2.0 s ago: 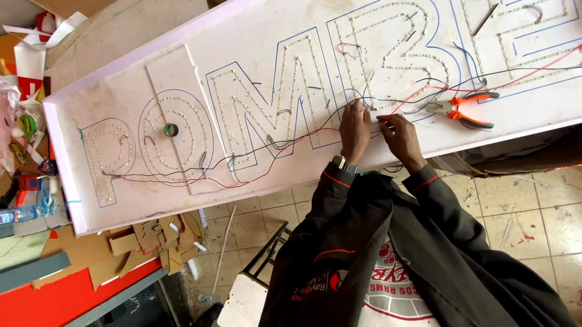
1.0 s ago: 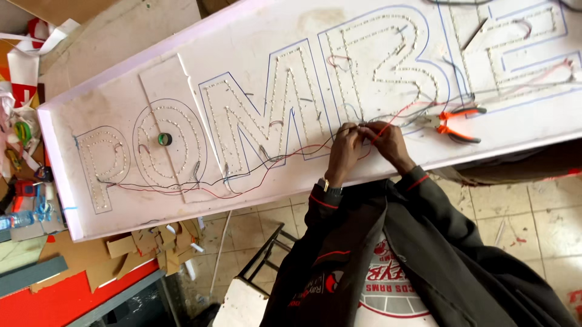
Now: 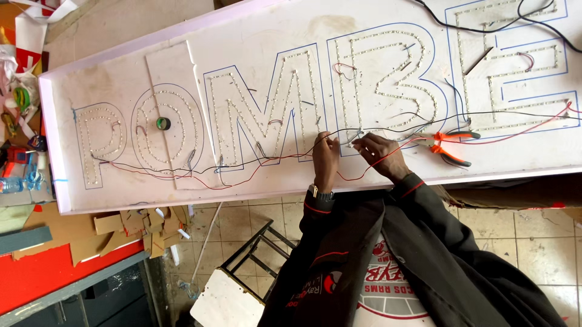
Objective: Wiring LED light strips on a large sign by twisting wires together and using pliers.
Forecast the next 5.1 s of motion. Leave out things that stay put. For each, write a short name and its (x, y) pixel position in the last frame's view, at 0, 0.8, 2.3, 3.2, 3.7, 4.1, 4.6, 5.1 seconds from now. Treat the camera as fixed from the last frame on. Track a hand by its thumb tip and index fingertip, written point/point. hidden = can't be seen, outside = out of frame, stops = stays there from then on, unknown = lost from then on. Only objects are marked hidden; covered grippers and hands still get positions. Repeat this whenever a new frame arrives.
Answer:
long black wire: (340, 131) (356, 133) (359, 134) (358, 136) stops
left hand: (336, 138)/(330, 134) (353, 146)/(361, 132) (361, 141)/(363, 137) (360, 144)/(361, 142) (366, 147)/(367, 145) (356, 142)/(356, 142) stops
right hand: (355, 146)/(355, 146) (359, 145)/(361, 137) (363, 138)/(366, 137) (363, 139)/(364, 139) (364, 140)/(365, 139) (353, 150)/(360, 143) (358, 146)/(362, 146) (360, 140)/(362, 140)

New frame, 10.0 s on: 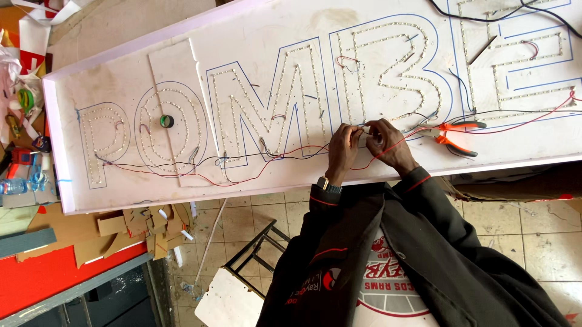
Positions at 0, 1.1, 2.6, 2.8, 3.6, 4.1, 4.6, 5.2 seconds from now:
long black wire: (362, 128) (353, 138) (358, 137) stops
long red wire: (364, 167) (364, 167) (369, 148) stops
left hand: (361, 131)/(361, 131) (336, 136)/(337, 131) (375, 163)/(374, 153) (366, 151)/(369, 144) (369, 151)/(370, 147) (369, 149)/(369, 146) (365, 147)/(368, 146) (368, 151)/(367, 149)
right hand: (366, 139)/(366, 127) (377, 127)/(370, 125) (371, 152)/(374, 152) (370, 151)/(374, 151) (373, 146)/(373, 145) (374, 141)/(375, 142) (370, 150)/(372, 149) (371, 143)/(373, 143)

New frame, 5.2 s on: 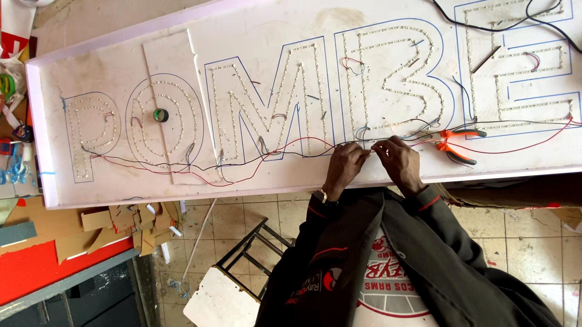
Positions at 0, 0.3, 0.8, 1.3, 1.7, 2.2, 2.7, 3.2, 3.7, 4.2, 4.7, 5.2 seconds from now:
right hand: (373, 148)/(376, 148) (374, 145)/(375, 145) (371, 155)/(373, 153) (371, 151)/(373, 151) (371, 146)/(376, 146) (373, 147)/(375, 145) (371, 157)/(370, 155) (368, 150)/(372, 148) (374, 145)/(374, 145) (375, 162)/(372, 159) (366, 158)/(366, 158) (376, 157)/(374, 157)

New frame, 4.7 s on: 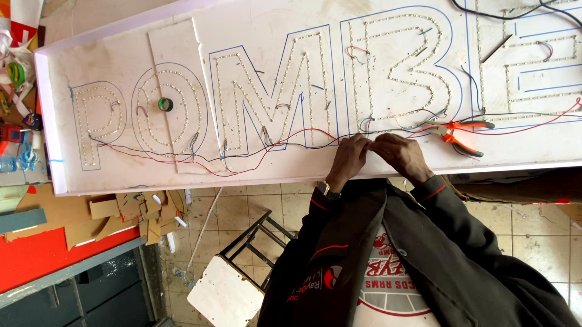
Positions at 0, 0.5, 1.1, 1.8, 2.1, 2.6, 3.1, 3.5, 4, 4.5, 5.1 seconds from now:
right hand: (370, 149)/(370, 149) (380, 148)/(378, 148) (374, 137)/(377, 143) (376, 136)/(380, 139) (382, 146)/(378, 140) (375, 146)/(375, 147) (376, 144)/(380, 142) (374, 139)/(382, 147) (382, 146)/(381, 140) (379, 142)/(376, 141) (379, 145)/(379, 149)

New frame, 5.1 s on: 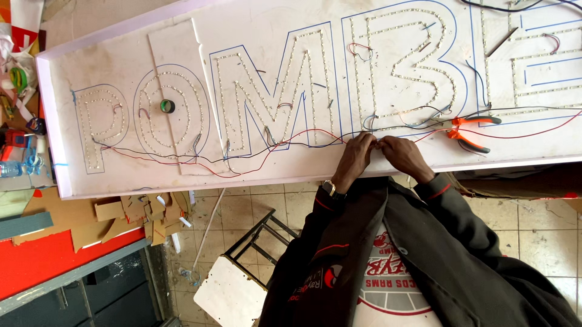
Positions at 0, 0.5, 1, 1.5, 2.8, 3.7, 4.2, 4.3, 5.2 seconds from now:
long black wire: (367, 130) (367, 130) (367, 130) (367, 130) (367, 130) (367, 130) (385, 140) (392, 138) (389, 145)
long red wire: (377, 143) (374, 141) (381, 141) (379, 139) (384, 142) (420, 138) (421, 137) (431, 134) (428, 138)
left hand: (374, 146)/(377, 143) (376, 146)/(374, 144) (377, 151)/(377, 142) (373, 150)/(376, 139) (380, 149)/(385, 144) (420, 143)/(417, 143) (424, 136)/(422, 141) (427, 133)/(429, 136) (425, 141)/(430, 139)
right hand: (381, 143)/(382, 147) (379, 144)/(382, 144) (386, 136)/(394, 142) (385, 142)/(384, 137) (430, 135)/(431, 131) (459, 138)/(464, 133) (455, 145)/(449, 131) (447, 143)/(443, 135) (459, 134)/(448, 135)

